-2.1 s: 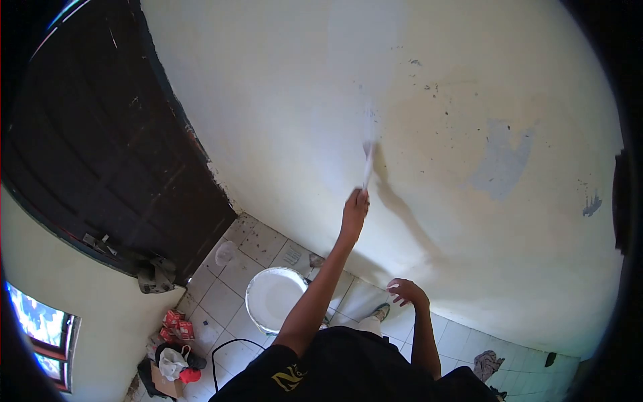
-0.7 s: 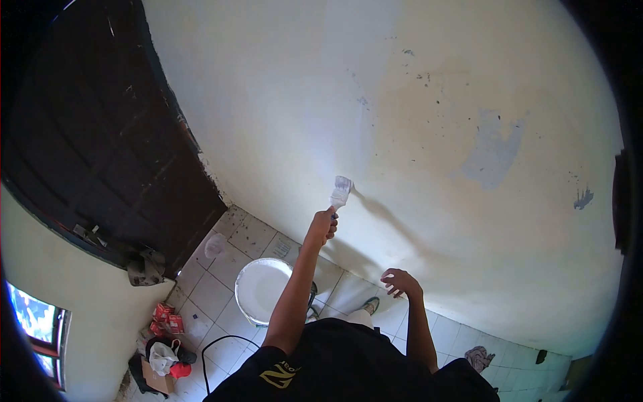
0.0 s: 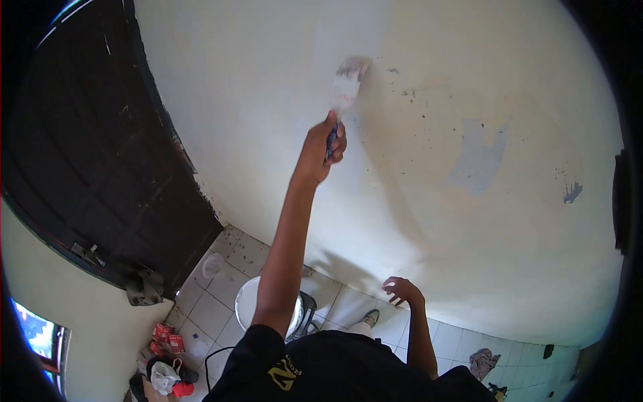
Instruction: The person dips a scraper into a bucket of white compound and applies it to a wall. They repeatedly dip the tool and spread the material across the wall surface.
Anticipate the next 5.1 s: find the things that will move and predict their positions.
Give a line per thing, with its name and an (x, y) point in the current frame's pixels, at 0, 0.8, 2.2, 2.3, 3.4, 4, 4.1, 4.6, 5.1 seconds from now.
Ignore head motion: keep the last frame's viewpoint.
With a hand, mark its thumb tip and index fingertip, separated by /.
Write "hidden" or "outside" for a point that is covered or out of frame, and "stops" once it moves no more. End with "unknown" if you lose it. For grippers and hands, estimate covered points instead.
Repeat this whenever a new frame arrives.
paint-covered flat brush with blue handle: (344, 96) (335, 171) (331, 60) (331, 67) (356, 84) (340, 193) (336, 200) (332, 173) (354, 141)
left hand: (332, 111)/(338, 134) (336, 183)/(334, 202) (331, 87)/(321, 104) (333, 95)/(324, 108) (346, 97)/(340, 122) (335, 203)/(336, 219) (332, 212)/(333, 225) (332, 197)/(333, 190) (362, 167)/(354, 157)
right hand: (384, 290)/(385, 287) (388, 259)/(387, 254) (431, 176)/(424, 172) stops

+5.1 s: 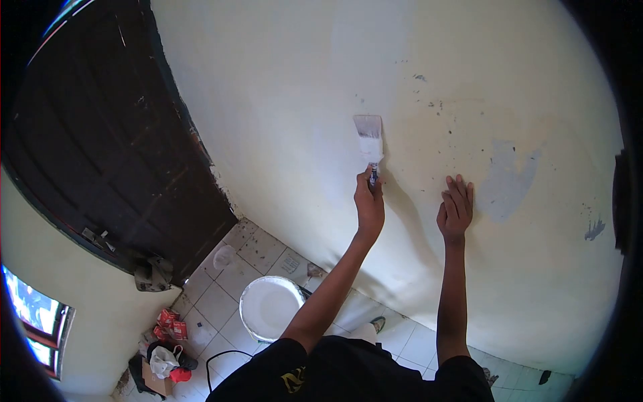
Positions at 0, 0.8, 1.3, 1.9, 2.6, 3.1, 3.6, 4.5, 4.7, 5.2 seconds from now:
paint-covered flat brush with blue handle: (373, 152) (366, 154) (378, 164) (379, 158) (350, 147) (357, 213) (360, 183) (361, 216) (355, 228) (361, 54)
left hand: (379, 181)/(371, 169) (377, 194)/(362, 169) (371, 187)/(381, 187) (376, 178)/(384, 193) (360, 169)/(364, 180) (354, 226)/(351, 240) (357, 187)/(350, 208) (356, 226)/(355, 242) (351, 230)/(350, 244) (356, 69)/(362, 93)

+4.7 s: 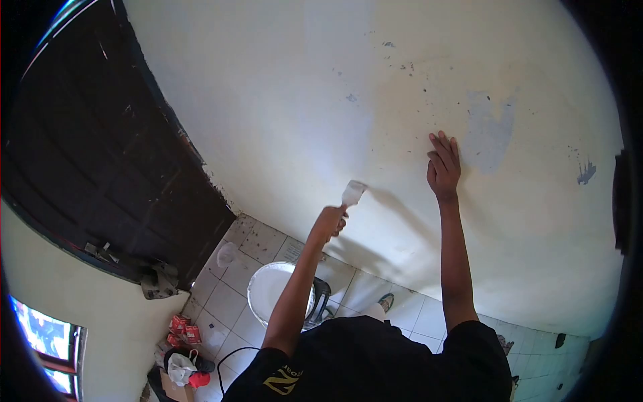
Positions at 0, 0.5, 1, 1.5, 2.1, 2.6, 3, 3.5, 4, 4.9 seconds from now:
paint-covered flat brush with blue handle: (350, 198) (330, 27) (337, 176) (338, 92) (333, 107) (337, 176) (326, 11) (353, 201) (362, 128) (363, 180)
left hand: (346, 200)/(347, 215) (327, 41)/(335, 60) (332, 185)/(334, 199) (327, 90)/(329, 105) (327, 128)/(335, 143) (333, 182)/(334, 195) (321, 33)/(335, 54) (348, 212)/(348, 227) (353, 138)/(353, 160) (359, 190)/(358, 208)

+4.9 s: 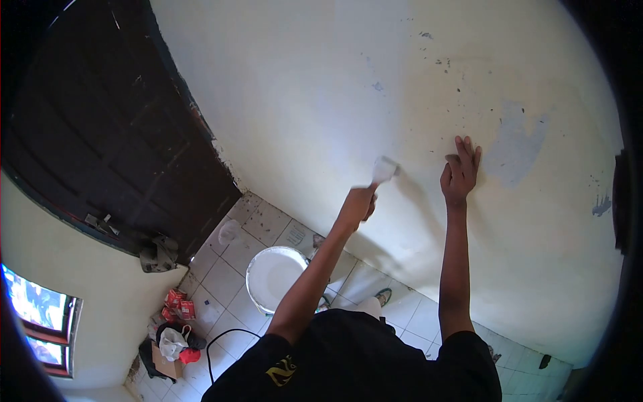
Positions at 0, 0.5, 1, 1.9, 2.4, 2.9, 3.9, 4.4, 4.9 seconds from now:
paint-covered flat brush with blue handle: (380, 175) (390, 81) (363, 206) (383, 88) (353, 216) (350, 204) hidden (355, 3) hidden
left hand: (374, 184)/(371, 203) (378, 104)/(379, 131) (359, 209)/(355, 226) (369, 108)/(368, 134) (342, 227)/(344, 234) (347, 211)/(334, 210) (310, 184)/(308, 194) (315, 184)/(314, 194) (316, 193)/(316, 204)
right hand: (456, 158)/(449, 159) (457, 158)/(450, 159) (458, 158)/(454, 161) (454, 163)/(448, 164) (356, 242)/(350, 229) (353, 224)/(349, 214) unknown

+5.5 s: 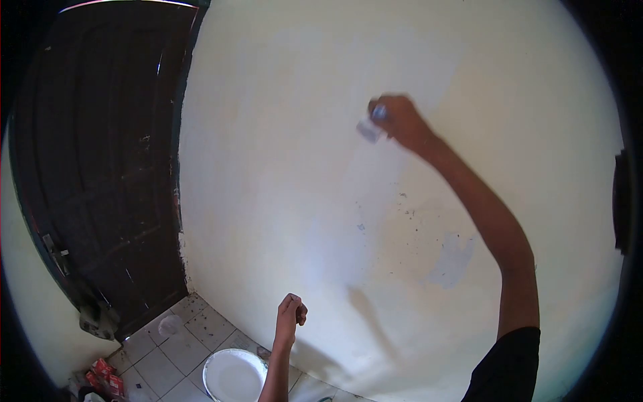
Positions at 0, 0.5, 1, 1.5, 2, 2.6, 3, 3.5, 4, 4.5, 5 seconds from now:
paint-covered flat brush with blue handle: (374, 122) (375, 114) (400, 70) (424, 46) (377, 137) (399, 130) (359, 244) (375, 185) (333, 302) (332, 361) (304, 368)
left hand: (298, 299)/(299, 306) (288, 304)/(289, 309) (298, 305)/(299, 310) (288, 305)/(290, 310) (295, 302)/(296, 308) (287, 303)/(289, 308) (296, 302)/(298, 309) (317, 306)/(318, 314) (321, 320)/(323, 326) (328, 360)/(328, 366) (243, 392)/(245, 396)
right hand: (372, 121)/(375, 115) (379, 136)/(367, 126) (400, 60)/(402, 59) (425, 48)/(432, 50) (387, 136)/(391, 136) (395, 158)/(388, 150) (363, 260)/(362, 256) (359, 209)/(358, 209) (334, 307)/(334, 305) (349, 358)/(346, 360) (321, 367)/(320, 367)

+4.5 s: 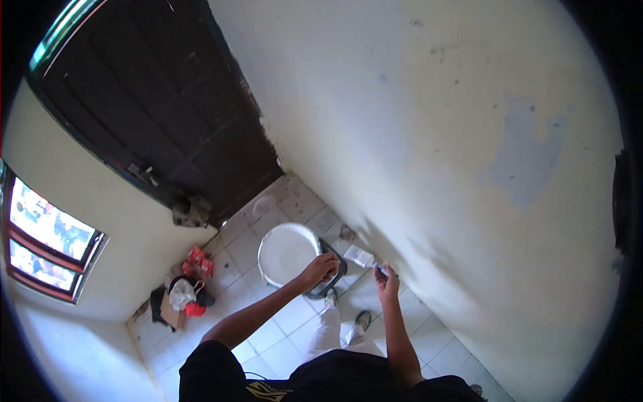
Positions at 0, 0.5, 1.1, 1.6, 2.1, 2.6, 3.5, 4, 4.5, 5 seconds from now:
paint-covered flat brush with blue handle: (369, 261) (337, 260) (282, 256) (280, 260) (284, 255) (282, 256) (286, 259) (283, 263) (282, 260) (286, 257)
left hand: (337, 261)/(335, 268) (267, 273)/(268, 277) (256, 260)/(256, 261) stops
right hand: (388, 265)/(385, 266) (353, 265)/(354, 264) (284, 255)/(285, 256) (280, 258)/(281, 259) (285, 256)/(287, 254) (280, 253)/(285, 257) (289, 255)/(291, 256) (285, 260)/(287, 262) (284, 262)/(285, 258) (286, 257)/(288, 256)

